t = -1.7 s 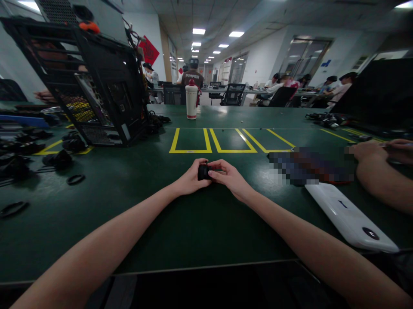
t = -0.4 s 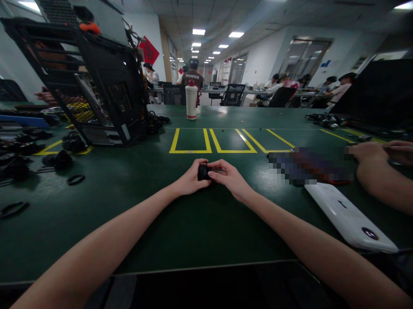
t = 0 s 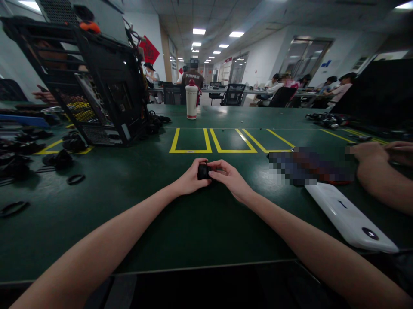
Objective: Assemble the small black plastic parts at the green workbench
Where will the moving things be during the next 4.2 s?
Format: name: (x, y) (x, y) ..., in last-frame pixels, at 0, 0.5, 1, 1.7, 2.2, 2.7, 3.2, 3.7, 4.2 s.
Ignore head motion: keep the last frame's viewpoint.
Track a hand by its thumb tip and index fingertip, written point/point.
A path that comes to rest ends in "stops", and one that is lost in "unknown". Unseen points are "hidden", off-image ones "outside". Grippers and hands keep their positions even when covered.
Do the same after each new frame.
black plastic ring: (208, 172) (208, 172) (208, 172) (208, 171) (208, 172) (209, 172) (209, 171) (215, 176) (225, 176)
right hand: (211, 174)/(208, 166) (210, 177)/(208, 165) (210, 177)/(208, 164) (210, 178)/(210, 168) (211, 174)/(209, 166) (211, 179)/(209, 167) (212, 174)/(210, 166) (220, 169)/(219, 164) (220, 184)/(220, 166)

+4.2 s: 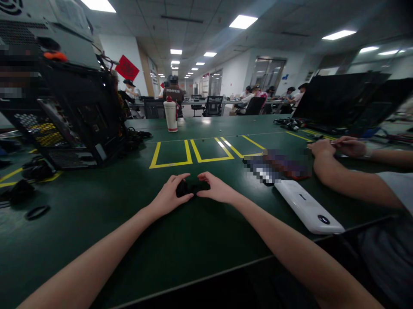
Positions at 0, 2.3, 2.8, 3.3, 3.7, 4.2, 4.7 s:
black plastic housing: (183, 189) hidden hidden (109, 263) (169, 199) (180, 187) (182, 187)
black plastic ring: (202, 186) hidden hidden (123, 255) (177, 198) (186, 186) (188, 184)

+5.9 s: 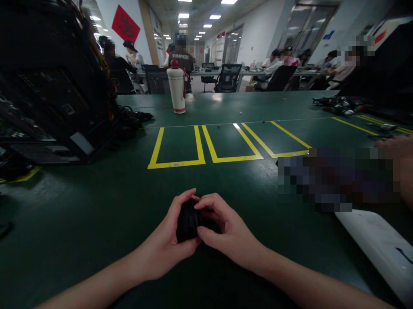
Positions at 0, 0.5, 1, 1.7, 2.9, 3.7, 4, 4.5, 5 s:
left hand: (198, 239)/(196, 191) (197, 237)/(194, 192) (196, 236)/(192, 192) (195, 235)/(193, 192) (195, 237)/(193, 195) (194, 241)/(196, 198) (196, 238)/(191, 192) (194, 238)/(187, 191) (196, 241)/(196, 202)
right hand: (201, 231)/(195, 211) (198, 222)/(191, 206) (199, 226)/(190, 210) (199, 227)/(191, 212) (197, 233)/(191, 206) (198, 236)/(190, 212) (196, 232)/(190, 210) (197, 234)/(191, 215) (200, 233)/(193, 213)

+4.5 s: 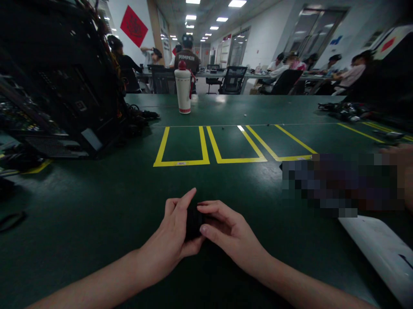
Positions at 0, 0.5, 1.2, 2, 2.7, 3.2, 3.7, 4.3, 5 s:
left hand: (199, 234)/(193, 189) (201, 237)/(201, 200) (202, 241)/(201, 202) (205, 246)/(203, 206) (204, 243)/(202, 205) stops

